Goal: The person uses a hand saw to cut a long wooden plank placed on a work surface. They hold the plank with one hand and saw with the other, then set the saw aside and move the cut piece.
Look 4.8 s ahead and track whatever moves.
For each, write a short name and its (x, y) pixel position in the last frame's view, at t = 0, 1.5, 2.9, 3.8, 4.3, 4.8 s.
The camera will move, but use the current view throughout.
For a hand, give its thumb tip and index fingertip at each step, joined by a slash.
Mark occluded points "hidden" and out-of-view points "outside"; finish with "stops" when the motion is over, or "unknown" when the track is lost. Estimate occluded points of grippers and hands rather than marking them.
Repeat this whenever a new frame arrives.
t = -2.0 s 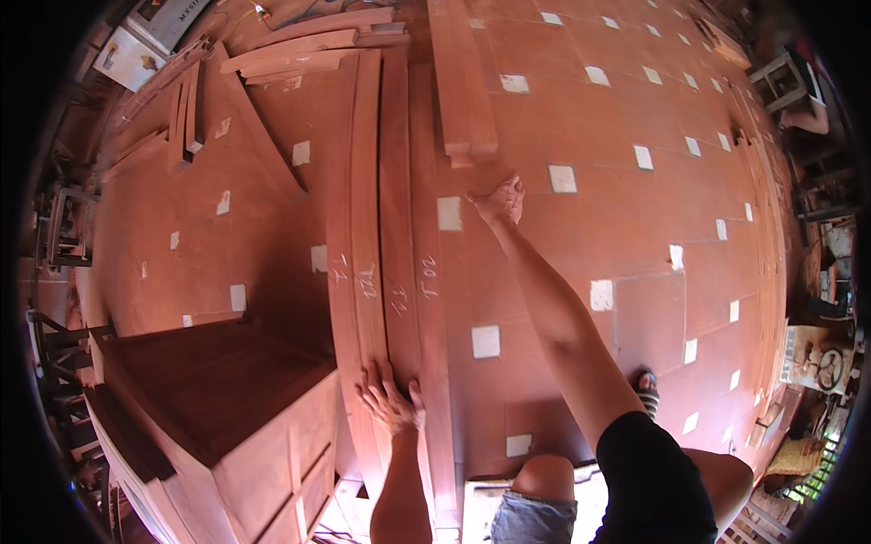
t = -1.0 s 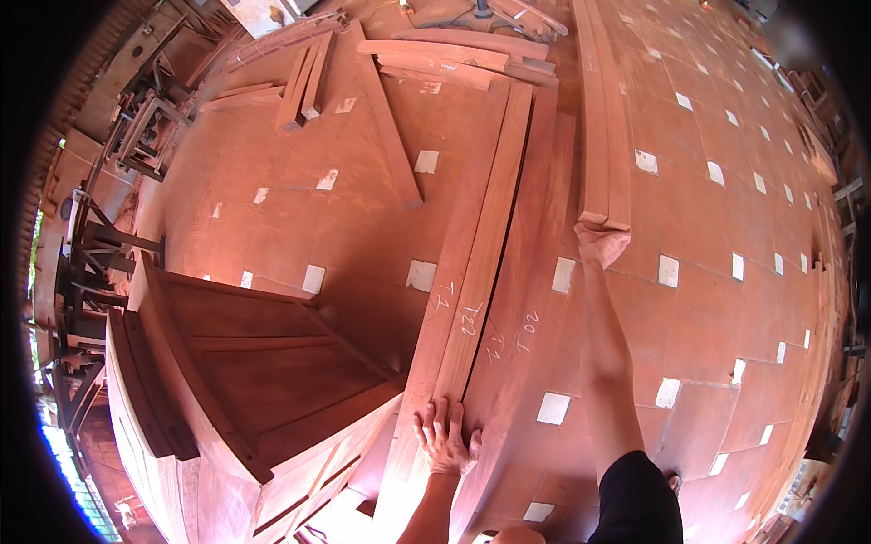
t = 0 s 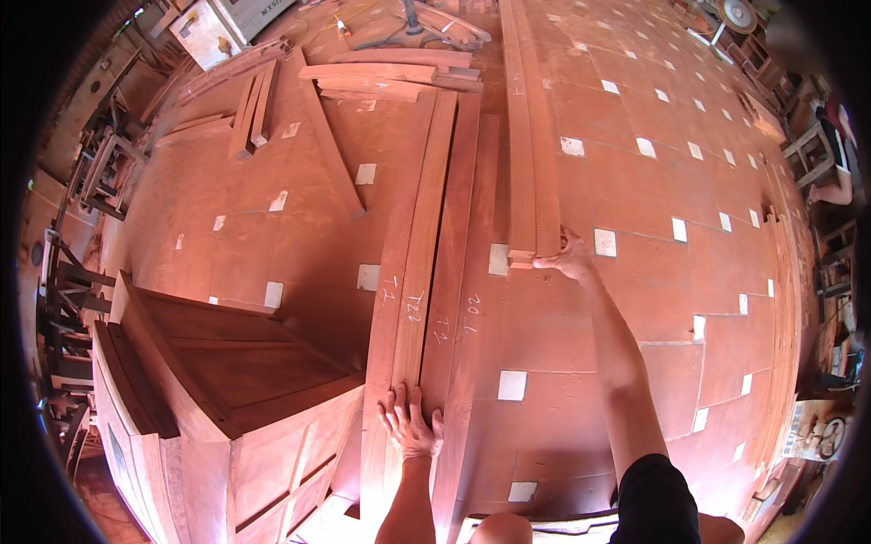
long reddish wooden plank: (539, 122) (553, 141) (571, 95) (579, 137) (573, 150) (553, 86)
right hand: (537, 262)/(559, 222) (535, 291)/(543, 292) (568, 194)/(581, 185) (571, 323)/(579, 302) (569, 350)/(575, 339) (565, 185)/(567, 180)

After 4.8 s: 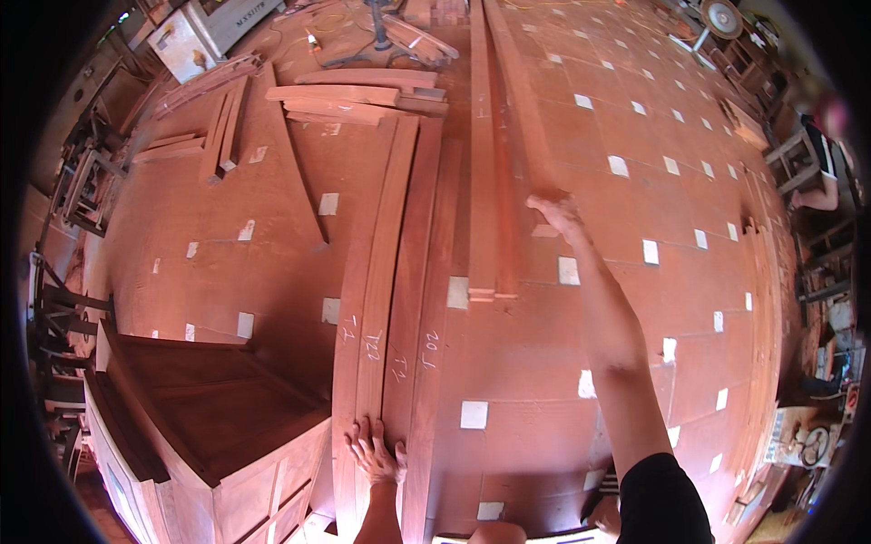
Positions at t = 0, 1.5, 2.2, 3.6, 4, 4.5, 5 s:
long reddish wooden plank: (523, 109) (561, 526) outside outside outside outside outside
left hand: (401, 442)/(378, 422) (463, 478)/(448, 456) outside outside outside outside outside
right hand: (532, 213)/(535, 207) outside outside outside outside outside outside

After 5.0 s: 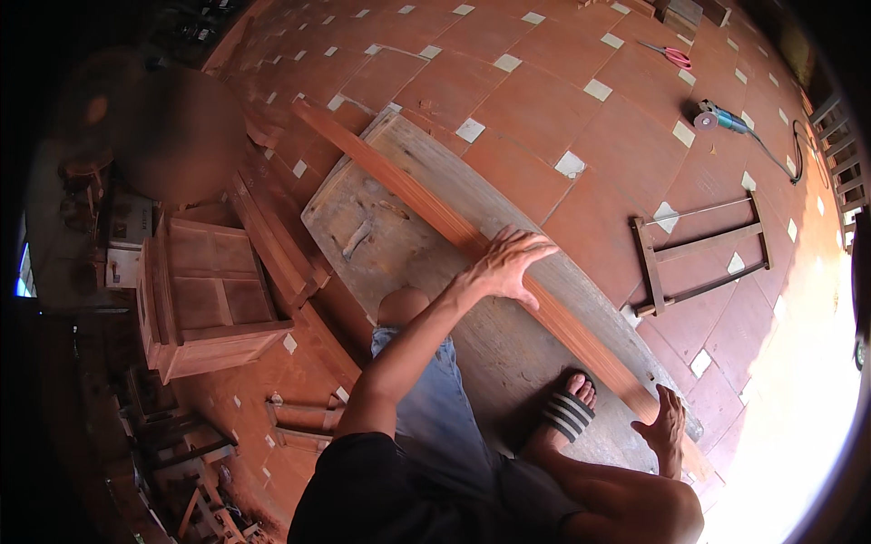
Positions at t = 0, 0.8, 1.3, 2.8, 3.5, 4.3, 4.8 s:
long reddish wooden plank: (483, 252) (501, 273) (554, 297) (628, 357) (581, 305) (574, 310) (547, 276)
left hand: (530, 306)/(551, 250) (497, 285)/(515, 267) (586, 354)/(608, 336) (568, 303)/(585, 284) (563, 293)/(577, 280) (495, 255)/(524, 209) (497, 258)/(530, 213)
right hand: (636, 427)/(662, 385) (643, 433)/(656, 417) (674, 475)/(688, 465) (675, 436)/(687, 412) (676, 434)/(688, 412) (637, 292)/(645, 282) (646, 292)/(650, 279)

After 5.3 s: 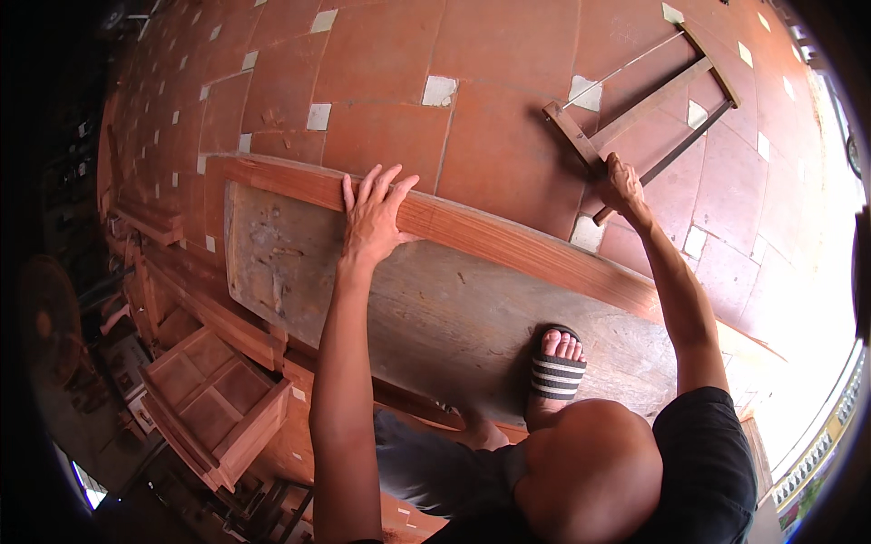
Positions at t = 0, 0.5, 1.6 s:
long reddish wooden plank: (483, 235) (497, 231) (519, 223)
wooden frame hand saw: (649, 109) (664, 64) (562, 47)
left hand: (414, 236)/(413, 178) (422, 228)/(409, 168) (417, 213)/(398, 161)
right hand: (598, 179)/(609, 168) (665, 154)/(679, 161) (679, 194)/(713, 216)

